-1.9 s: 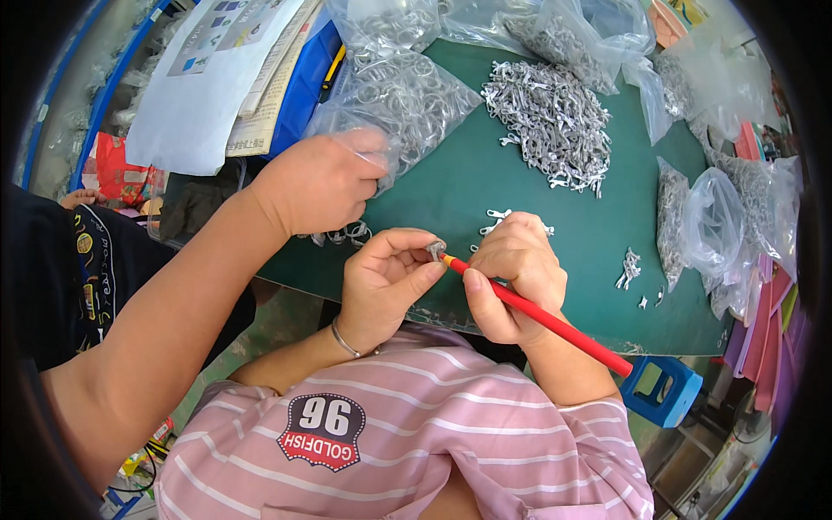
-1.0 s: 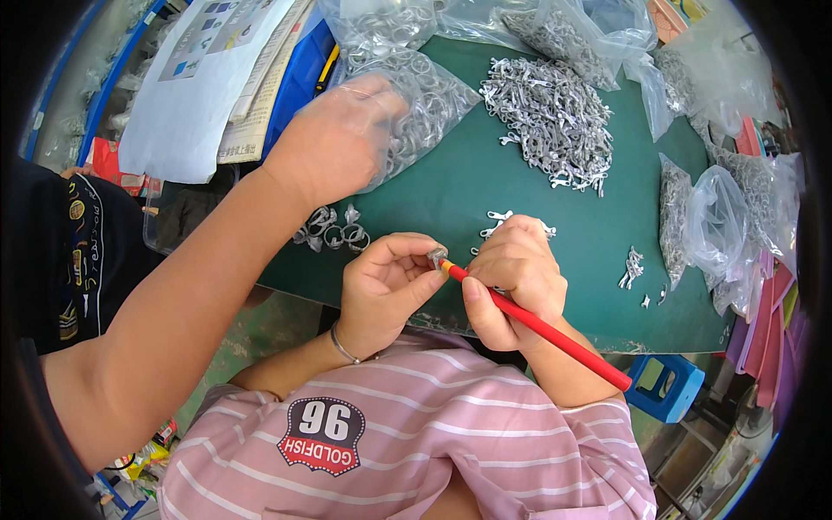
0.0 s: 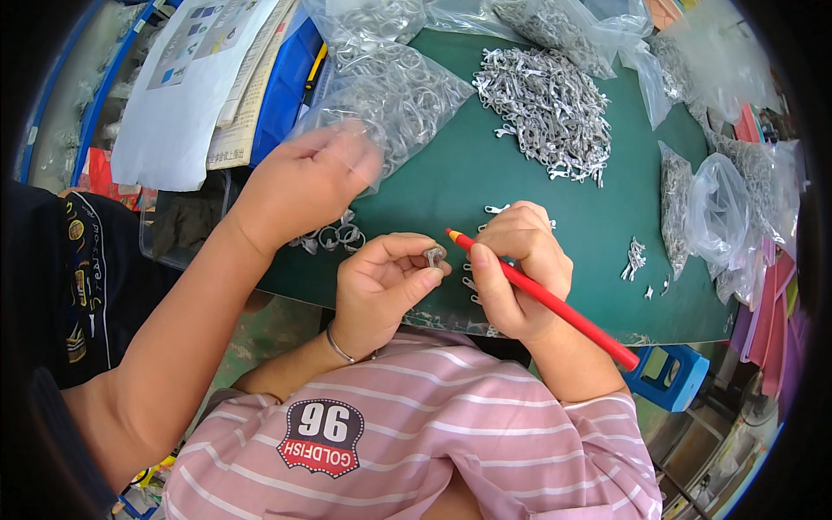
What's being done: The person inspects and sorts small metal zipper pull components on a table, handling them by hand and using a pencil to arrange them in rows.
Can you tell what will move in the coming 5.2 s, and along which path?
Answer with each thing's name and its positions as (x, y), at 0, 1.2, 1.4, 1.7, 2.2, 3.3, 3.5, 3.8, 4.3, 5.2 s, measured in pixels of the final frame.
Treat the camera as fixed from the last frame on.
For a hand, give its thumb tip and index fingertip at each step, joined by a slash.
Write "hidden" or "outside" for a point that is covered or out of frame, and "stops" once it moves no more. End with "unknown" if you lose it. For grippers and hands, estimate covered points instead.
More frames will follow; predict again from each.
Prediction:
red pencil: (542, 298) (538, 298) (538, 297) (539, 295) (484, 276) (487, 276) (489, 276) (492, 279) (492, 281) (440, 294)
silver metal ring: hidden hidden hidden (334, 175) (362, 180) (326, 170) (382, 215) (421, 246) (420, 249) hidden
left hand: (434, 279)/(432, 246) (304, 225)/(310, 217) (326, 194)/(331, 186) (334, 195)/(332, 187) (350, 190)/(351, 185) (310, 169)/(311, 173) (369, 224)/(365, 214) (409, 264)/(404, 243) (414, 267)/(406, 244) (355, 221)/(352, 196)
right hand: (472, 243)/(485, 256) (478, 245)/(484, 237) (477, 240)/(482, 236) (474, 239)/(477, 235) (447, 239)/(445, 218) (448, 241)/(447, 221) (447, 245)/(450, 218) (438, 251)/(453, 230) (435, 251)/(452, 234) (471, 219)/(458, 182)

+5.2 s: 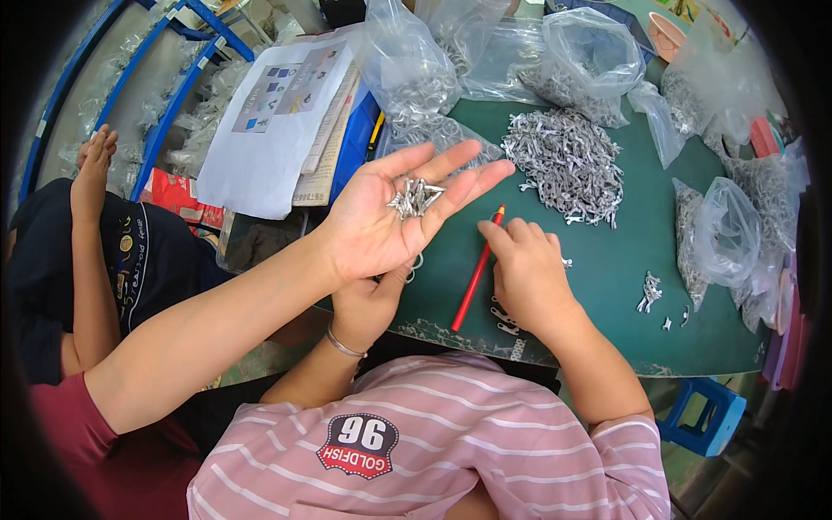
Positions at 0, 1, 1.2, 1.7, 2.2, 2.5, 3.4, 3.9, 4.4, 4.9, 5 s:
handful of star-shaped metal pieces: (415, 198) (485, 207) (506, 206) (508, 216) (510, 224) (523, 192) (538, 207) (535, 206) (639, 174) hidden hidden
small clear plastic bag: (657, 120) (657, 120) (657, 120) (657, 120) (657, 120) (654, 128) (644, 163) (655, 165) (655, 172) hidden hidden
left hand: (404, 258)/(402, 237) (395, 200)/(409, 171) (425, 278)/(428, 269) (458, 199)/(504, 189) (516, 190)/(537, 187) (501, 149)/(548, 149) (512, 157)/(564, 159) (512, 158)/(562, 159) (641, 118)/(658, 147) (507, 132)/(527, 134) (495, 142)/(514, 144)
right hand: (500, 259)/(488, 228) (505, 161)/(458, 133) (534, 161)/(490, 123) (508, 193)/(490, 174) (644, 102)/(647, 77) (649, 116)/(646, 109) (663, 216)/(667, 201) (679, 208)/(676, 189) (662, 228)/(660, 216) unknown

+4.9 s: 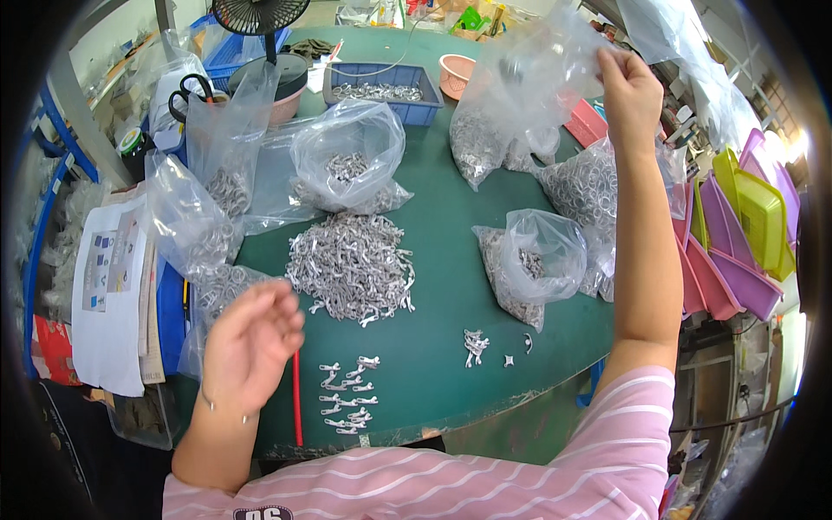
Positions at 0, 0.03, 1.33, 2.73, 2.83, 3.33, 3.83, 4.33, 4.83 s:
red pencil: (296, 393) (296, 393) (296, 393) (296, 393) (296, 393) (296, 393) (296, 393) (299, 391) (348, 395)
left hand: (262, 292)/(280, 286) (257, 304)/(273, 297) (259, 356)/(270, 351) (196, 413)/(188, 397) (219, 420)/(191, 393) (245, 422)/(207, 388) (210, 400)/(202, 392) (222, 369)/(218, 368) (236, 352)/(227, 342)
right hand: (596, 51)/(598, 56) (593, 44)/(596, 48) (605, 55)/(603, 54) (496, 109)/(482, 92) (502, 88)/(487, 68) (280, 425)/(249, 399) (289, 392)/(268, 386) (319, 361)/(304, 358) (321, 382)/(326, 378)

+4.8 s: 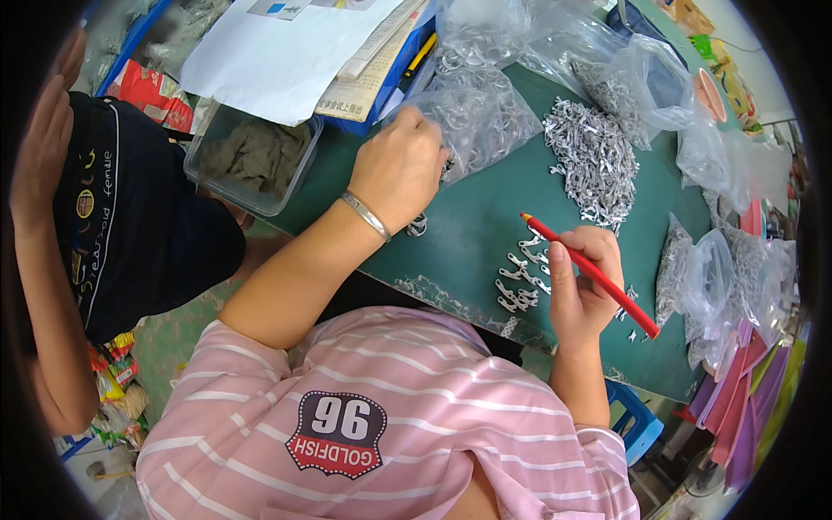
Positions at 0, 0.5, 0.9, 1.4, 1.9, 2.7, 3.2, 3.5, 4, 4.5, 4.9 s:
red pencil: (591, 273) (565, 273) (536, 294) (518, 289) (518, 291) (529, 290) (588, 261) (588, 263) (580, 262) (580, 263) (567, 260)
silver metal ring: hidden (430, 206) (432, 221) (434, 226) (434, 229) (435, 223) (491, 218) (469, 206) (368, 193) hidden hidden
left hand: (435, 154)/(432, 137) (431, 203)/(436, 176) (423, 218)/(431, 206) (424, 220)/(436, 210) (425, 224)/(437, 215) (428, 223)/(433, 213) (477, 216)/(484, 205) (451, 199)/(451, 194) (358, 199)/(364, 194) (412, 180)/(410, 173) (414, 167)/(415, 164)
right hand: (551, 242)/(564, 242) (524, 252)/(537, 238) (498, 266)/(515, 266) (469, 265)/(491, 261) (468, 263)/(489, 262) (483, 263)/(502, 263) (568, 233)/(569, 234) (571, 233)/(573, 234) (569, 237)/(571, 238) (564, 238)/(568, 237) (543, 235)/(538, 216)

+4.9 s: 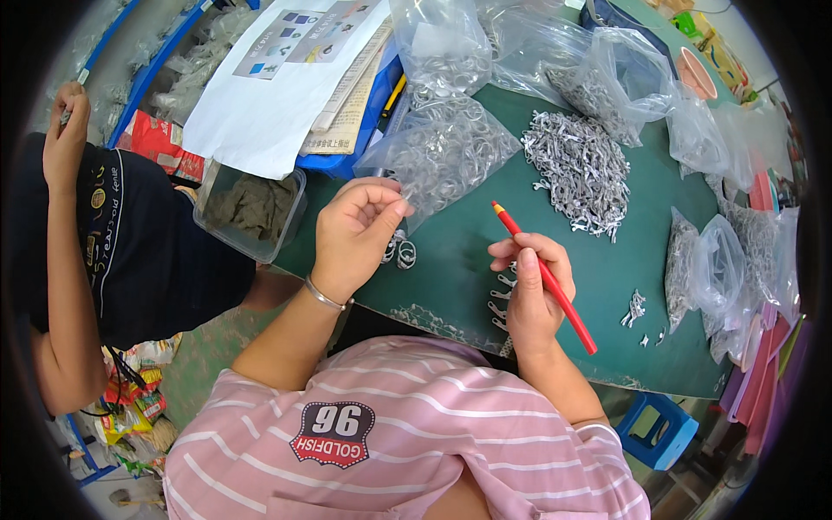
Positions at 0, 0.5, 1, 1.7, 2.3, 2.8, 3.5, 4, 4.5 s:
red pencil: (546, 276) (545, 279) (513, 288) (507, 289) (503, 289) (538, 307) (536, 317) stops
left hand: (398, 203)/(399, 199) (392, 174)/(386, 172) (446, 277)/(446, 258) (449, 275)/(451, 250) (456, 284)/(458, 255) (453, 276)/(445, 248) (451, 275)/(445, 251) (452, 277)/(444, 251) (455, 281)/(445, 254)
right hand: (524, 253)/(518, 235) (521, 254)/(514, 237) (473, 270)/(489, 246) (465, 268)/(481, 248) (465, 269)/(480, 250) (495, 276)/(508, 268) (486, 283)/(502, 284) (487, 286)/(501, 289) (491, 281)/(504, 282)

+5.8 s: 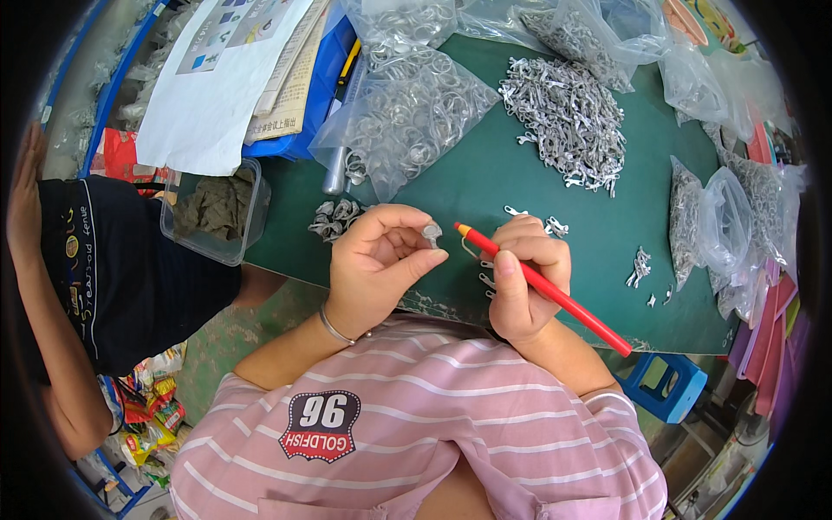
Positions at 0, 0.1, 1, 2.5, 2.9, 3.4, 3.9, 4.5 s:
red pencil: (545, 287) (545, 286) (503, 270) hidden (535, 292) (531, 294) (527, 295) (537, 293)
left hand: (437, 256)/(426, 222) (434, 257)/(424, 220) (431, 235)/(436, 226) (411, 223)/(418, 221) (413, 224)/(419, 225) (413, 223)/(417, 226) (417, 231)/(419, 229) (416, 238)/(417, 232)
right hand: (491, 253)/(505, 252) (498, 251)/(510, 250) (461, 235)/(476, 228) unknown

